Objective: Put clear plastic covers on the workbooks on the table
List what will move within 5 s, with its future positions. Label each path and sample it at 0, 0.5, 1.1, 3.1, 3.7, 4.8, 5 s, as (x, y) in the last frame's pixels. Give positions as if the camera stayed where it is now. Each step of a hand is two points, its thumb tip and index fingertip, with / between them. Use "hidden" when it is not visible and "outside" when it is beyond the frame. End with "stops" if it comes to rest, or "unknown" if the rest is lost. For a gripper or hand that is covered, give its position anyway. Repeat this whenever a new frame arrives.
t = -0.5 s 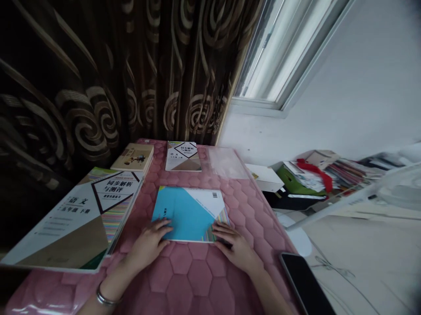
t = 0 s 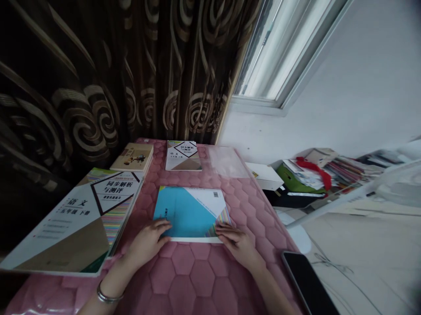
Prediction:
blue workbook: (191, 214) (193, 214) (189, 215) (199, 236) (200, 237) (201, 241) (201, 241)
left hand: (165, 235)/(173, 228) (165, 222)/(169, 222) (189, 237)/(193, 228) unknown
right hand: (219, 235)/(213, 235) (222, 229)/(216, 228) (211, 218)/(206, 217) (172, 220)/(176, 201) (170, 223)/(174, 205) (165, 229)/(168, 210) (165, 230)/(168, 211)

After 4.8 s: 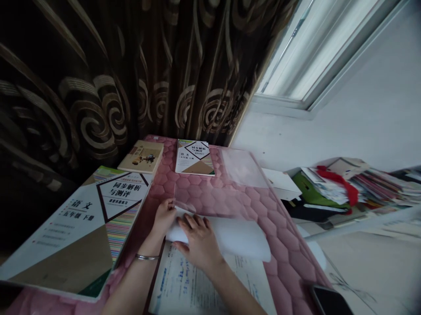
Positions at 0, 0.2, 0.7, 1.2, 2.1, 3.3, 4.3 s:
blue workbook: (214, 261) (214, 261) (214, 261) (214, 264) (214, 261) (206, 253) (207, 252)
right hand: (173, 242)/(177, 219) (174, 243)/(177, 220) (173, 244)/(178, 219) (176, 247)/(179, 224) (178, 235)/(181, 215) (238, 226)/(235, 221) (237, 225)/(234, 220)

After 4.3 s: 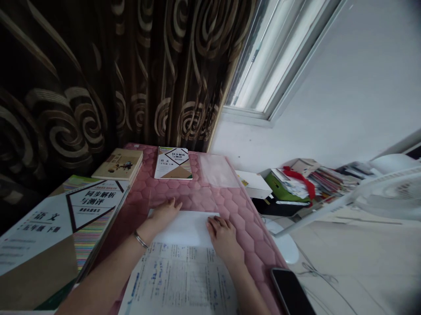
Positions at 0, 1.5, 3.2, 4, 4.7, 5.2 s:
left hand: (169, 210)/(180, 205) (187, 205)/(190, 203) (151, 207)/(150, 206) (152, 211)/(150, 211) stops
right hand: (210, 223)/(208, 219) (224, 217)/(218, 215) (226, 212)/(223, 216) (226, 213)/(227, 223) (226, 213)/(225, 219) (224, 212)/(223, 220)

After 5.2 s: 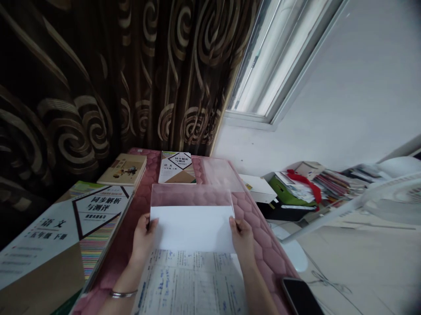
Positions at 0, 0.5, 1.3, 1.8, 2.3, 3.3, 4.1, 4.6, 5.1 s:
right hand: (231, 218)/(230, 226) (231, 222)/(232, 230) (233, 225)/(232, 230) (233, 225)/(232, 229) (234, 225)/(232, 230) (235, 227)/(235, 233) stops

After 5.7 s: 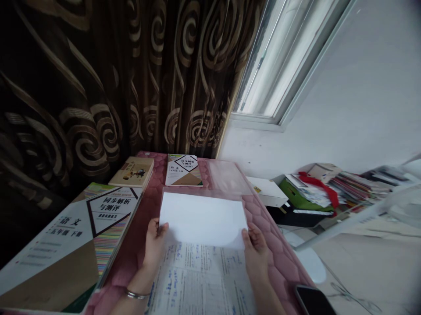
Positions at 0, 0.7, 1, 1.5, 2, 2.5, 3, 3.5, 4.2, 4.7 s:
clear plastic book cover: (202, 207) (201, 207) (200, 206) (201, 208) (202, 209) (201, 209) (202, 210) (197, 215) stops
left hand: (169, 225)/(164, 223) (168, 225)/(163, 224) (168, 225)/(162, 224) (169, 226)/(164, 225) (166, 228)/(162, 226) (167, 228)/(162, 226) (165, 229)/(161, 225) (216, 197)/(217, 194) (225, 210)/(229, 201) (238, 200)/(234, 204)
right hand: (244, 230)/(246, 227) (243, 229)/(247, 229) (243, 229)/(244, 234) stops

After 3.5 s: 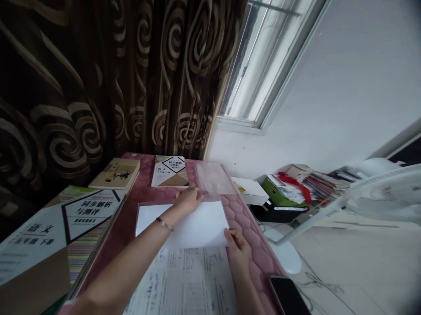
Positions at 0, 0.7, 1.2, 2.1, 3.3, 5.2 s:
blue workbook: (184, 254) (184, 253) (184, 253) (184, 251) (183, 249) (184, 245)
clear plastic book cover: (181, 215) (181, 217) (181, 218) (182, 216) (182, 213) (190, 212)
left hand: (199, 198)/(200, 195) (207, 209)/(211, 200) (219, 200)/(215, 204) (224, 197)/(213, 201) (218, 194)/(210, 198) (147, 222)/(146, 227)

